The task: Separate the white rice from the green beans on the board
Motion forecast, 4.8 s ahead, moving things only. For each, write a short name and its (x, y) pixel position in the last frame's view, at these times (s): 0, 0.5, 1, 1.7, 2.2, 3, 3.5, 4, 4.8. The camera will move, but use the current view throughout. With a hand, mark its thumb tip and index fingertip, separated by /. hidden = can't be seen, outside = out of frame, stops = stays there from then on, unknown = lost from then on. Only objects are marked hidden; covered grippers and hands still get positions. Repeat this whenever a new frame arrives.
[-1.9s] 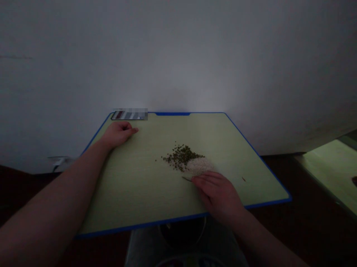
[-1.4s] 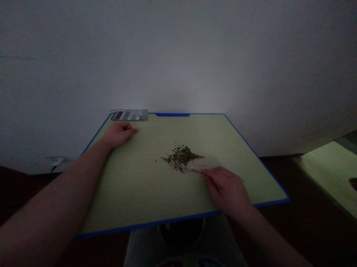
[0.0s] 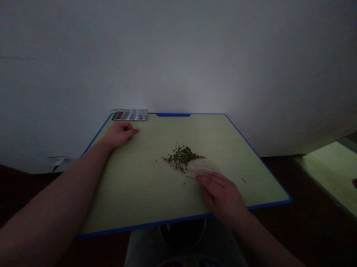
clear plastic protractor: (194, 178) (193, 172) (196, 141) (171, 152) (176, 149) (186, 148) (173, 148) (200, 143) (176, 154)
pile of green beans: (182, 158) (182, 158) (182, 158) (177, 162) (174, 169) stops
right hand: (203, 184)/(193, 180) (202, 177)/(192, 173) (196, 139)/(196, 136) (175, 153)/(171, 150) (181, 150)/(179, 145) (182, 144)/(182, 142) (176, 148)/(174, 144) (197, 144)/(200, 140) unknown

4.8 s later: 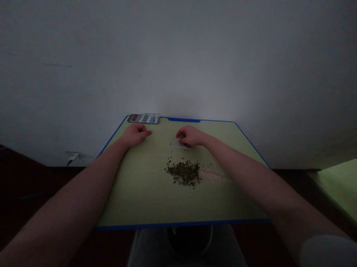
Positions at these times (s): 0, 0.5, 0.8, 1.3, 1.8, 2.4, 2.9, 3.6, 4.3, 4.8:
clear plastic protractor: (186, 158) (169, 165) (177, 160) (214, 186) (204, 189) (205, 189) (197, 192) (169, 190) (149, 167) (147, 196)

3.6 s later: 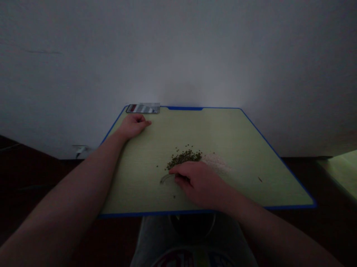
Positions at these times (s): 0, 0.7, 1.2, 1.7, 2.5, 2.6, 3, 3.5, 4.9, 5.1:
clear plastic protractor: (170, 179) (150, 157) (148, 186) (154, 194) (168, 185) (174, 175) (200, 185) (184, 191) (204, 178) (210, 176)
right hand: (177, 179)/(168, 177) (155, 153)/(147, 152) (152, 176)/(142, 180) (157, 183)/(149, 191) (176, 178)/(167, 181) (183, 171)/(177, 173) (210, 184)/(200, 183) (195, 187)/(187, 189) (214, 179)/(205, 176) (218, 178)/(210, 175)

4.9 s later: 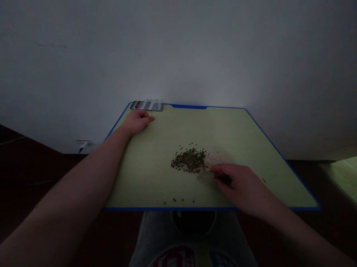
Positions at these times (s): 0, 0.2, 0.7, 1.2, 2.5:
clear plastic protractor: (208, 177) (214, 175) (187, 185) (219, 178) (211, 176)
right hand: (218, 177)/(209, 174) (222, 177)/(214, 174) (197, 202)/(186, 193) (236, 192)/(220, 184) (224, 190)/(212, 184)

